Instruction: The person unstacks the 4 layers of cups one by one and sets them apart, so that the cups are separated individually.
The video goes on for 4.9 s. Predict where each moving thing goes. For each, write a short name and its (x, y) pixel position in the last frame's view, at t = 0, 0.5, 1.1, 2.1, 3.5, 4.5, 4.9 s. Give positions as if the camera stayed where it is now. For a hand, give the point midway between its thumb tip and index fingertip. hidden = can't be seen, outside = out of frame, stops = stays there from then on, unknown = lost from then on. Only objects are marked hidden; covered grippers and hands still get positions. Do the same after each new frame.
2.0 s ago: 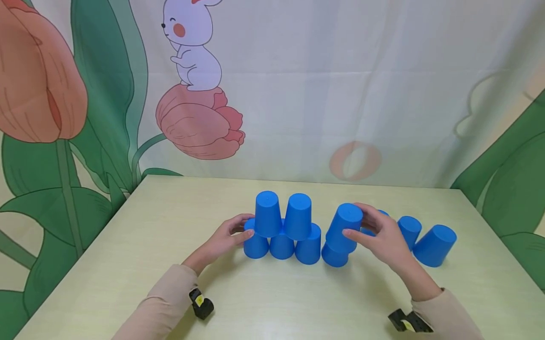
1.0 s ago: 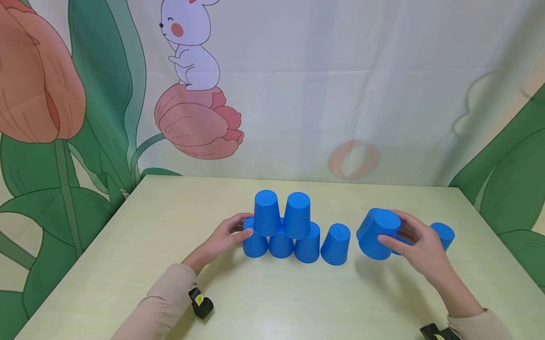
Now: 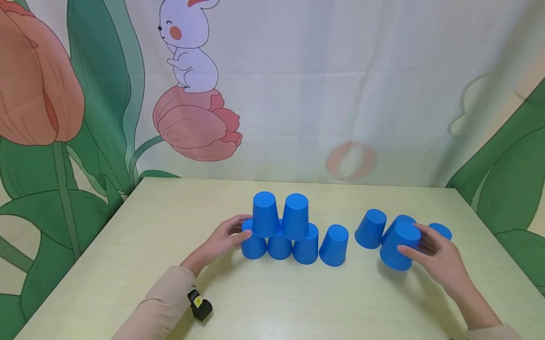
blue plastic cup: (400, 246) (412, 251) (429, 255) (466, 260) (462, 256) stops
right hand: (396, 228) (409, 231) (425, 235) (460, 240) (452, 226) (411, 222) (386, 224)

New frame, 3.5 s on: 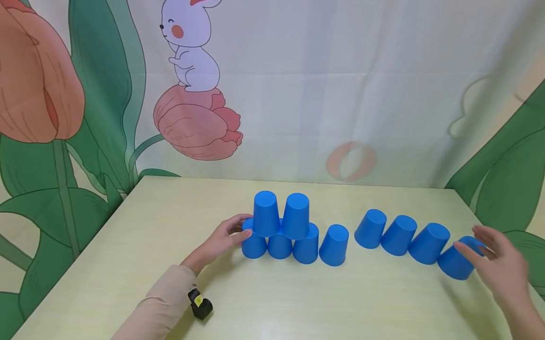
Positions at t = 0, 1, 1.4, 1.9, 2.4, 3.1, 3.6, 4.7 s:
right hand: (451, 227) (410, 222) (386, 224) (364, 228) (346, 228) (332, 225) (319, 221) (293, 210)

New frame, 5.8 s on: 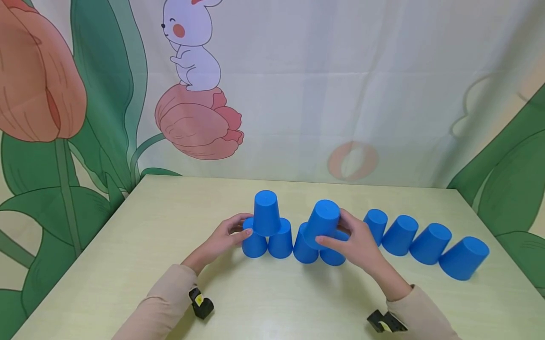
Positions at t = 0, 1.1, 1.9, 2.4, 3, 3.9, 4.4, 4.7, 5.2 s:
blue plastic cup: (322, 224) (361, 237) (387, 243) (406, 251) (423, 259) (433, 268) stops
right hand: (318, 219) (353, 229) (379, 233) (396, 240) (411, 248) (425, 257) (439, 241) (436, 236) (406, 232)

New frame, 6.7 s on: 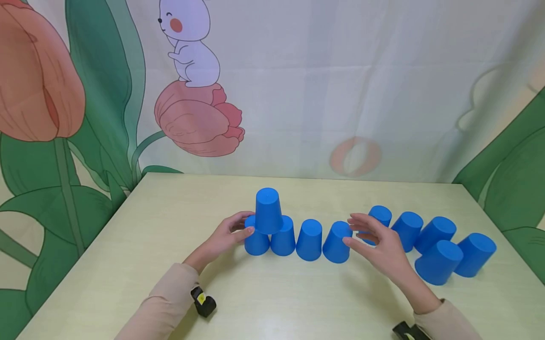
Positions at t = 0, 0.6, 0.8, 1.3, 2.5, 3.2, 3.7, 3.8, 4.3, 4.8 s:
blue plastic cup: (268, 211) (268, 211) (268, 211) (268, 211) (268, 210) (268, 210) (273, 212) (275, 213) (285, 219) (296, 227)
right hand: (341, 222) (320, 220) (315, 217) (302, 209) (272, 198) (265, 196) (269, 198) unknown

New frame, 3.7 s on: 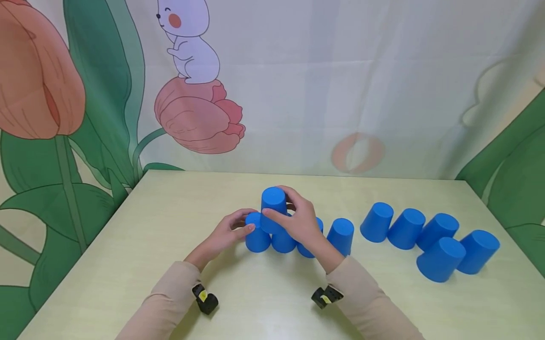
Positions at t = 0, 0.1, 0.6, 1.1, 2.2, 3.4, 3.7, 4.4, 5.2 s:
blue plastic cup: (273, 210) (275, 211) (285, 217) (298, 224) (338, 232) (405, 237) (411, 242) (411, 251) (412, 250)

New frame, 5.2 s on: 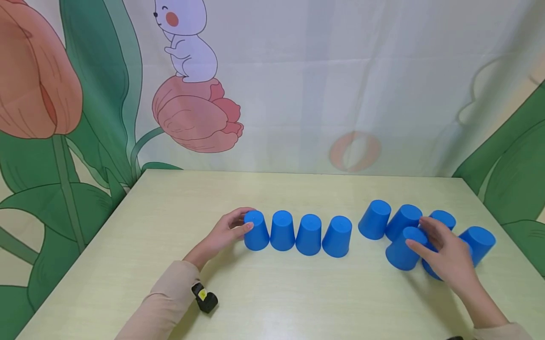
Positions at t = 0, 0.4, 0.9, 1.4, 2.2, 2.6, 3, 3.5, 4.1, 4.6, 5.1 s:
blue plastic cup: (337, 236) (337, 236) (337, 236) (337, 236) (336, 237) (339, 237) (353, 238) (366, 240) (373, 240) stops
right hand: (403, 222) (394, 220) (375, 219) (349, 219) (333, 221) (336, 221) (350, 222) (362, 224) (368, 225) (371, 224) (367, 219)

